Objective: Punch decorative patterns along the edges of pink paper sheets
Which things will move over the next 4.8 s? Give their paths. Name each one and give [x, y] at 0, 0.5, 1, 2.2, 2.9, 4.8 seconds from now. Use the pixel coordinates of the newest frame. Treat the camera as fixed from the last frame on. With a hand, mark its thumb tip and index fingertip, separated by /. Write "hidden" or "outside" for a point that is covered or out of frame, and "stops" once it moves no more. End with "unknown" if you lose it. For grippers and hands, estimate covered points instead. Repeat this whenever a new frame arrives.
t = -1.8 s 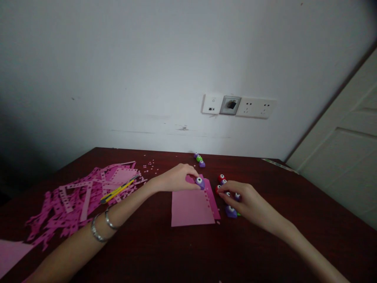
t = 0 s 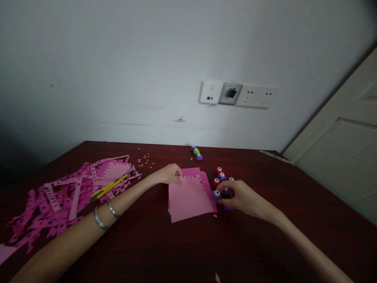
light pink paper sheet: [190, 197] [186, 190] [186, 192] stops
purple craft punch: [216, 196] [215, 194] [214, 196] [213, 197] [207, 200] [208, 202]
left hand: [182, 183]/[180, 182] [180, 175]/[181, 175] [180, 177]/[181, 177] [181, 179]/[181, 178] [183, 179]/[181, 181] [213, 203]/[203, 208]
right hand: [220, 200]/[216, 196] [220, 197]/[216, 192] [218, 199]/[214, 196] [217, 202]/[213, 196] [213, 203]/[207, 196] [209, 200]/[215, 205]

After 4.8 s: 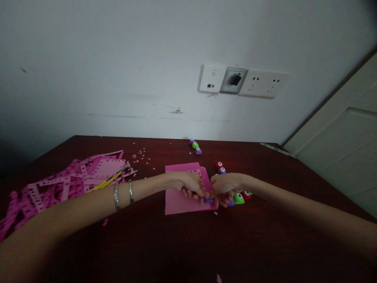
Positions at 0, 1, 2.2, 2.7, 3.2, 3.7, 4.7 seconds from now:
purple craft punch: [209, 200] [208, 199] [242, 225] stops
purple craft punch: [198, 152] [198, 152] [198, 152] [198, 152] [198, 149] [199, 164] [206, 194]
left hand: [213, 202]/[203, 206] [194, 213]/[196, 177] [201, 198]/[198, 169] [198, 156]/[196, 154] [199, 152]/[196, 151] [198, 169]/[195, 161] [202, 195]/[201, 181]
right hand: [209, 198]/[216, 204] [214, 204]/[209, 198] [248, 224]/[241, 214] [242, 220]/[239, 224] [243, 212]/[237, 214] [233, 189]/[226, 187] [212, 195]/[209, 188]

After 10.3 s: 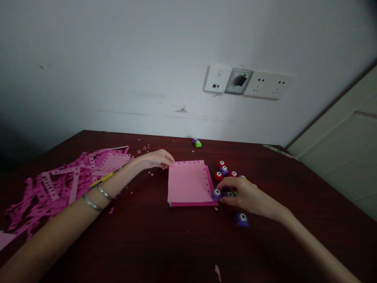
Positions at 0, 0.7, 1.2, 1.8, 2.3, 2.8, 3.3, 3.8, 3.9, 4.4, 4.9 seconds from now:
purple craft punch: [216, 194] [215, 194] [211, 197] [212, 199] [212, 200] [213, 201] [213, 201] [213, 200] [212, 201] [212, 201] [257, 206]
left hand: [175, 167]/[175, 166] [176, 168]/[176, 167] [179, 170]/[177, 171] [177, 171]/[174, 167] [194, 173]/[188, 179] [222, 198]/[206, 202] [216, 201]/[206, 203] [210, 190]/[204, 190] [203, 188]/[198, 186] [189, 194]/[189, 184] [189, 194]/[189, 185]
right hand: [222, 199]/[217, 193] [220, 198]/[216, 192] [216, 202]/[211, 194] [218, 203]/[211, 196] [215, 195]/[227, 205] [212, 199]/[225, 207] [218, 199]/[222, 209] [212, 198]/[225, 207] [214, 200]/[221, 206] [220, 207]/[211, 199] [260, 213]/[256, 205]

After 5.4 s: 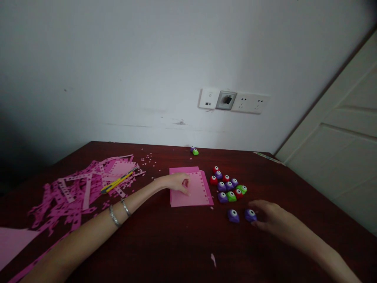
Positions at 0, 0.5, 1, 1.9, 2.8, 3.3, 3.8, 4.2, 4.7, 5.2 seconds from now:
light pink paper sheet: [188, 189] [189, 191] [190, 192] [182, 185] [181, 186] [181, 186] [181, 187] [184, 188] stops
green craft punch: [195, 152] [195, 152] [195, 152] [195, 152] [195, 152] [197, 153] [200, 170] stops
left hand: [188, 196]/[187, 188] [190, 182]/[190, 175] [188, 179]/[184, 177] [175, 180]/[170, 170] [183, 166]/[185, 167] [182, 168]/[186, 171] [187, 174]/[188, 173] [188, 175]/[188, 172] [190, 170]/[191, 171] [190, 171]/[191, 171]
right hand: [255, 219]/[248, 208] [200, 182]/[196, 175] [205, 168]/[203, 161] [211, 164]/[206, 159] [195, 153]/[195, 151] [197, 155]/[198, 153] [203, 173]/[201, 171] stops

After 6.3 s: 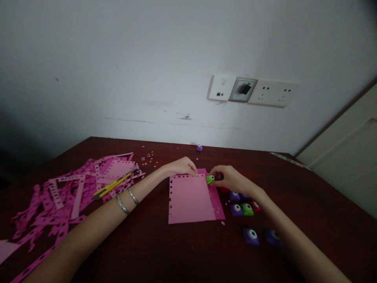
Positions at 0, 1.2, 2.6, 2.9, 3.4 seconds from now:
green craft punch: [210, 179] [210, 179] [218, 173] [217, 173] [223, 170]
right hand: [213, 183]/[209, 178] [213, 183]/[210, 179] [221, 177]/[219, 173] [220, 178]/[218, 174] [225, 175]/[223, 172]

